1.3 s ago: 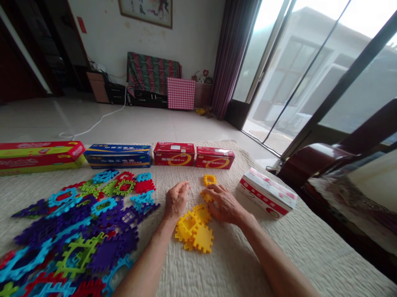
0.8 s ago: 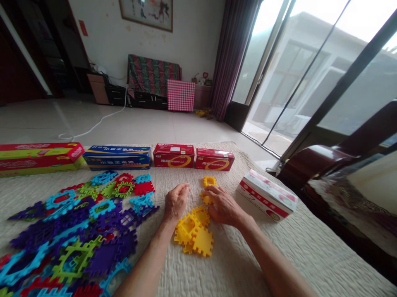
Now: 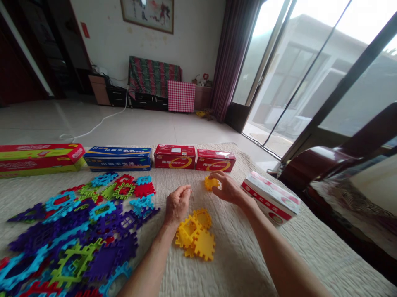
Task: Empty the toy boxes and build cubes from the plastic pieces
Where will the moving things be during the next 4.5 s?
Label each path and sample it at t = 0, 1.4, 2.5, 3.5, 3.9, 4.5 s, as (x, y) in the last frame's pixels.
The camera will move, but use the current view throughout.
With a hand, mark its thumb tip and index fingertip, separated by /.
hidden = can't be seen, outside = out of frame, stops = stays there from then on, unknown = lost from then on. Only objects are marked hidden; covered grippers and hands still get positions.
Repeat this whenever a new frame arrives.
yellow open-frame tile: (202, 219) (202, 219) (205, 217) (213, 192) (211, 180) (211, 182)
right hand: (214, 188)/(208, 180) (213, 190)/(204, 176) (211, 210)/(210, 211) (220, 199)/(208, 189) (218, 185)/(208, 177) (212, 209)/(206, 206)

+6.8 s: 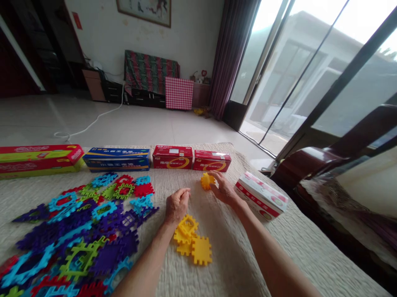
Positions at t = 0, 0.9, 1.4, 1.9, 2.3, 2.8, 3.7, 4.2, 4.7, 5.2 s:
yellow open-frame tile: (188, 225) (188, 225) (188, 225) (188, 225) (188, 225) (185, 228) (198, 205) (208, 178) stops
left hand: (187, 192)/(191, 190) (187, 191)/(190, 190) (185, 191)/(189, 189) (165, 199)/(170, 195) (173, 199)/(180, 195) (176, 195)/(181, 191) (176, 195)/(182, 191) (176, 195)/(182, 192) (176, 195)/(181, 191) (170, 193)/(175, 188)
right hand: (212, 184)/(207, 174) (205, 186)/(205, 171) (207, 195)/(204, 186) (198, 208)/(193, 208) (195, 212)/(192, 215) (191, 220)/(193, 222) (198, 214)/(200, 204) (206, 181)/(212, 177) (206, 193)/(205, 191) (193, 224)/(194, 229)

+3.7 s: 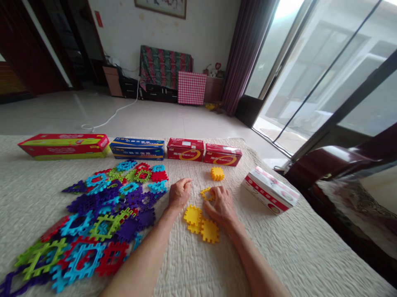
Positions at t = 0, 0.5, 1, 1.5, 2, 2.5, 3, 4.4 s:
yellow open-frame tile: (208, 194) (218, 170) (217, 171) (217, 171) (217, 171) (217, 171) (217, 171) hidden
yellow square tile: (192, 215) (192, 215) (192, 215) (192, 215) (193, 214) (198, 198) (205, 197) (217, 169)
right hand: (207, 202)/(209, 193) (216, 173)/(222, 169) (215, 183)/(215, 182) (202, 210)/(204, 214) (199, 213)/(197, 205) (204, 195)/(201, 203) (208, 208)/(204, 193) (212, 212)/(207, 205)

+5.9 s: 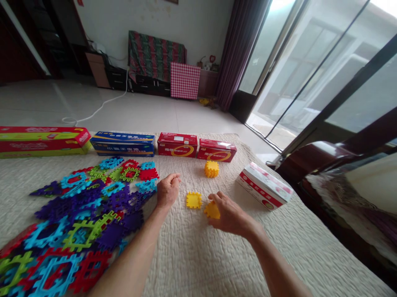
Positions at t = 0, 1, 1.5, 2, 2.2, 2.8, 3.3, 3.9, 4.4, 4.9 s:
yellow square tile: (212, 210) (211, 165) (212, 164) (212, 164) (212, 164) hidden hidden hidden hidden hidden
yellow square tile: (194, 200) (194, 200) (193, 195) (203, 195) (203, 195) (212, 164) stops
left hand: (176, 179)/(180, 176) (176, 179)/(181, 176) (175, 179)/(180, 176) (176, 179)/(181, 176) (176, 179)/(180, 176) (175, 179)/(180, 176) (175, 179)/(181, 175) (172, 202)/(182, 196) (167, 215)/(177, 209) (166, 211)/(177, 206)
right hand: (212, 218)/(208, 201) (216, 180)/(206, 170) (201, 200)/(195, 200) (204, 202)/(201, 188) (204, 200)/(200, 190) (216, 168)/(208, 158) (201, 192)/(194, 186) (199, 201)/(193, 199) (201, 200)/(194, 201) (203, 195)/(199, 195)

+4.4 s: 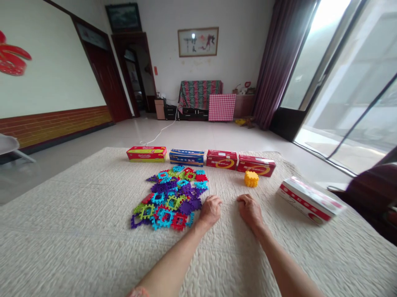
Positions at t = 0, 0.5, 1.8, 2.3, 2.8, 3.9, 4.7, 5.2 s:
lime green lattice tile: (189, 176) (189, 176) (209, 182) (210, 186) stops
lime green open-frame tile: hidden hidden hidden hidden hidden (185, 172) (213, 183) (213, 183)
left hand: (217, 206)/(224, 204) (216, 203)/(224, 202) (212, 186)/(211, 180) (182, 173)/(180, 174) (179, 177)/(177, 177) (182, 171)/(177, 172) (208, 178)/(206, 175) (166, 173)/(165, 171)
right hand: (243, 200)/(237, 201) (245, 198)/(241, 198) (229, 198)/(223, 193) (228, 198)/(224, 197) (228, 198)/(224, 198) (229, 197)/(224, 198) (232, 197)/(227, 189) (224, 202)/(217, 194)

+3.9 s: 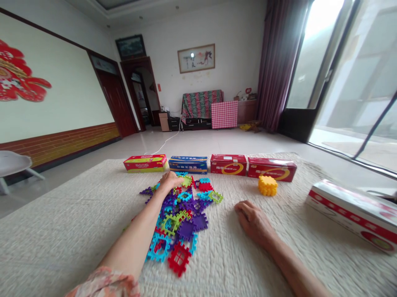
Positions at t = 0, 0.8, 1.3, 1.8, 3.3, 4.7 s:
lime green lattice tile: (216, 197) (216, 197) (216, 197) (216, 197) (237, 202) (238, 203)
lime green open-frame tile: (185, 181) (219, 193) stops
left hand: (181, 180)/(177, 182) (212, 187)/(210, 184) (164, 184)/(164, 181) (155, 192)/(157, 191) unknown
right hand: (241, 211)/(235, 213) (245, 210)/(237, 200) (235, 217)/(225, 207) (234, 215)/(228, 210) (243, 210)/(238, 208) (238, 213)/(231, 201)

